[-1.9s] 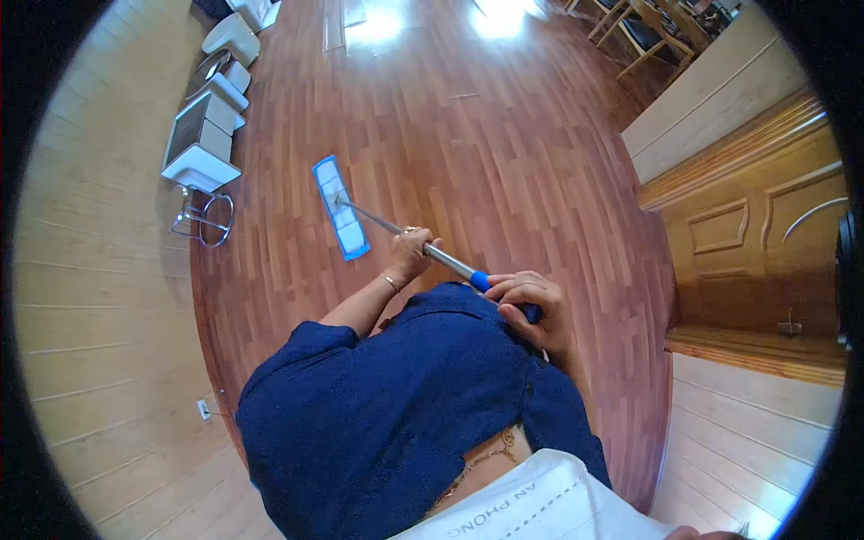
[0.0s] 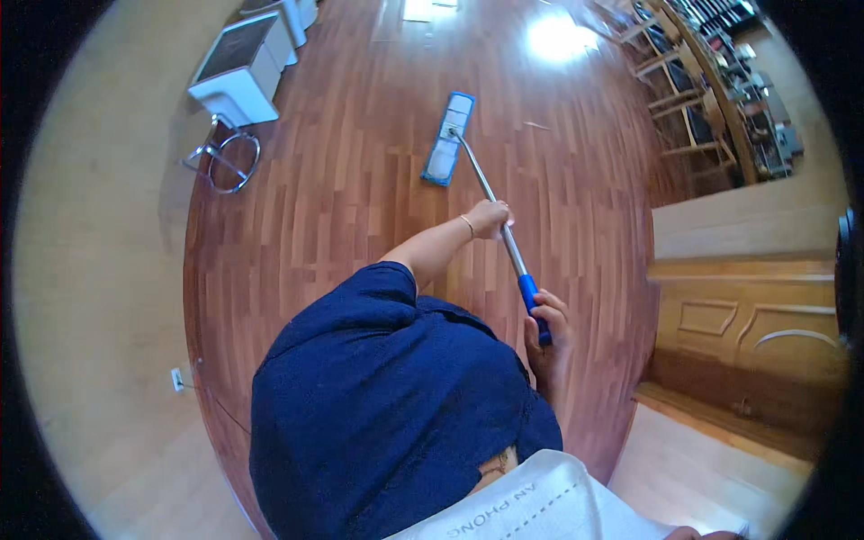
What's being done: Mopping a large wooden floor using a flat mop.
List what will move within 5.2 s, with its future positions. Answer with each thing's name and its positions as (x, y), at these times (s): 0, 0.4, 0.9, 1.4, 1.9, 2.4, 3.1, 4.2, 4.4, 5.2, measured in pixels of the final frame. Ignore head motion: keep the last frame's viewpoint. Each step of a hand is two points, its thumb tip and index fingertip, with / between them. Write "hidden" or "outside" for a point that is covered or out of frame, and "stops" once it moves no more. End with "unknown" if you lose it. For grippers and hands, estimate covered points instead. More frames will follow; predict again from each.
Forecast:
blue flat mop with metal pole: (485, 186) (376, 181) (321, 254) (339, 248) (519, 325) (557, 333) (453, 294) (429, 145) (429, 93) outside
left hand: (507, 231)/(500, 229) (420, 206)/(416, 205) (377, 239)/(369, 251) (390, 232)/(382, 248) (543, 284)/(522, 291) (545, 429)/(531, 320) (445, 425)/(416, 416) (372, 81)/(375, 78) (381, 26)/(386, 23) outside
right hand: (528, 317)/(535, 311) (451, 291)/(457, 280) (457, 321)/(448, 298) (526, 274)/(514, 265) (675, 474)/(676, 457) (542, 373)/(529, 354) (434, 274)/(432, 271) (447, 188)/(441, 195) (443, 151)/(437, 152) (464, 10)/(470, 11)

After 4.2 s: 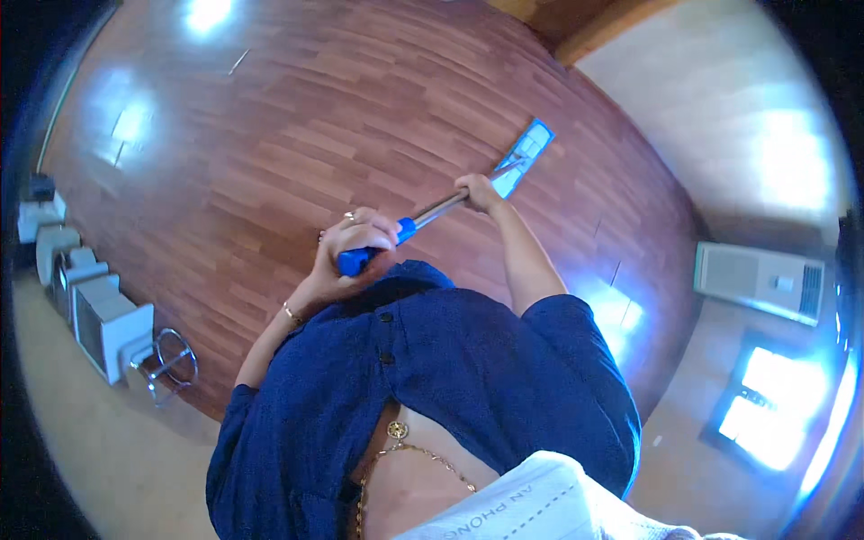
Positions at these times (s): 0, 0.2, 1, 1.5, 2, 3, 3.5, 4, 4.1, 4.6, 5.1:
blue flat mop with metal pole: (456, 198) (378, 157) hidden (371, 133) (458, 200) (512, 215) (495, 202) (506, 185) (504, 177) (439, 26) outside
left hand: (396, 259)/(389, 252) (246, 197)/(243, 185) unknown
right hand: (458, 188)/(464, 199) (412, 167)/(414, 175) (217, 31)/(230, 22) (353, 146)/(372, 144) (414, 198)/(415, 191) (463, 217)/(464, 214) (452, 199)/(457, 194) (468, 182)/(479, 182) (469, 177)/(479, 178) (430, 86)/(438, 87) outside

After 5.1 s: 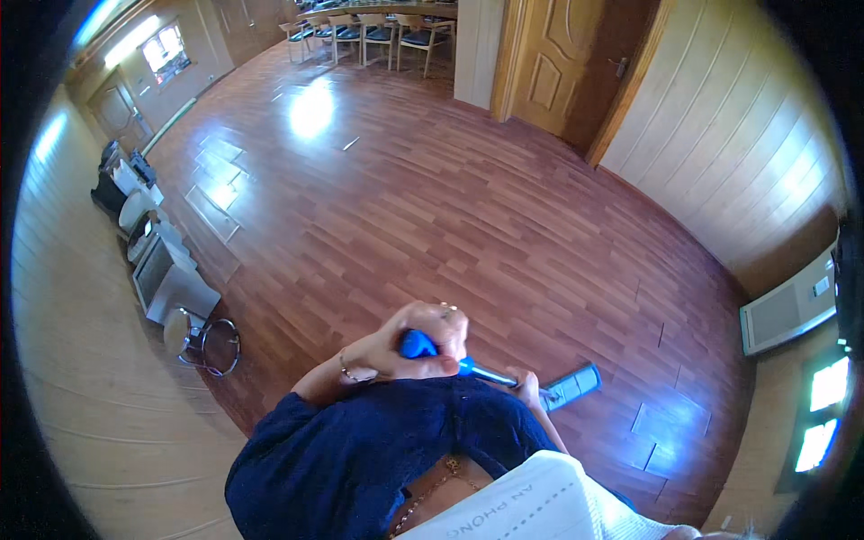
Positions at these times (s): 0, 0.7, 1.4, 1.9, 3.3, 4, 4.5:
blue flat mop with metal pole: (508, 381) (523, 494) (683, 478) (619, 480) (565, 502) (551, 491) (564, 533)
left hand: (457, 376)/(448, 368) outside (754, 454)/(747, 466) (680, 474)/(676, 482) outside (514, 536)/(517, 532) outside
right hand: (499, 385)/(507, 383) (484, 471)/(490, 462) (634, 484)/(634, 487) (579, 480)/(578, 482) (551, 478)/(556, 480) (550, 467)/(557, 472) (552, 499)/(558, 494)

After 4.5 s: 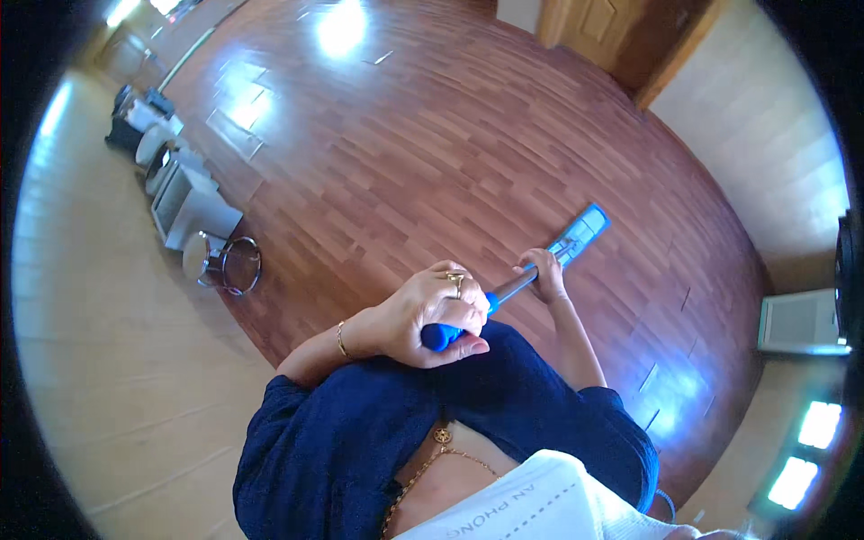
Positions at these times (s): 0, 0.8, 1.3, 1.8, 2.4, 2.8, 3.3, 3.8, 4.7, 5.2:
blue flat mop with metal pole: (527, 277) (698, 317) (674, 278) (543, 249) (543, 240) (568, 267) (564, 292) (568, 282) (609, 415) (753, 425)
left hand: (483, 348)/(472, 336) (724, 342)/(720, 335) (664, 292)/(663, 275) (531, 250)/(529, 244) (532, 245)/(534, 235) (562, 300)/(563, 292) (551, 345)/(556, 341) (566, 311)/(563, 312) (592, 390)/(587, 389) (716, 399)/(714, 406)
right hand: (514, 269)/(524, 264) (738, 325)/(721, 280) (727, 318)/(730, 310) (603, 298)/(606, 294) (595, 303)/(594, 301) (608, 371)/(609, 366) (572, 426)/(563, 427) (577, 387)/(577, 385) (618, 493)/(625, 491) (772, 465)/(775, 465)

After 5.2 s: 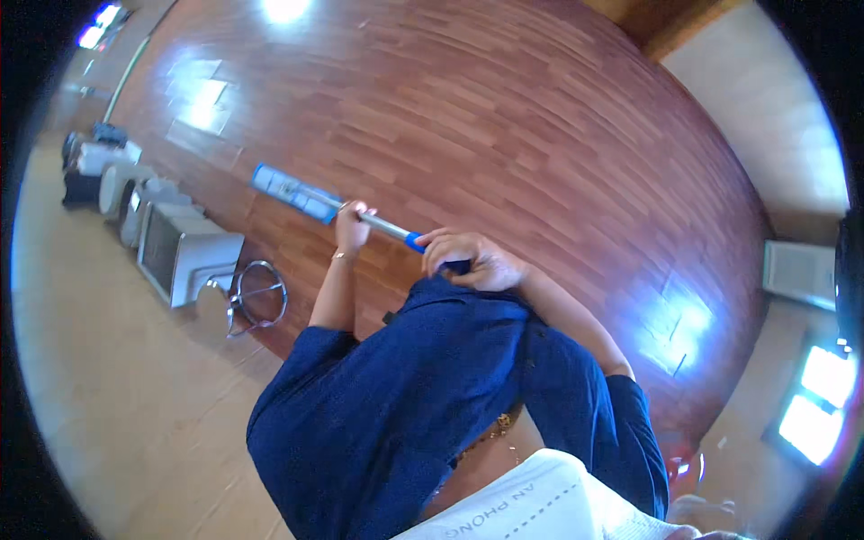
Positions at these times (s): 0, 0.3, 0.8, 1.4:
blue flat mop with metal pole: (367, 219) (463, 103) (195, 173) (165, 217)
left hand: (371, 214)/(356, 220) (446, 137)/(428, 136) (249, 178)/(242, 176) (202, 229)/(207, 223)
right hand: (441, 283)/(431, 278) (654, 144)/(661, 138) (129, 227)/(135, 217) (113, 254)/(113, 249)

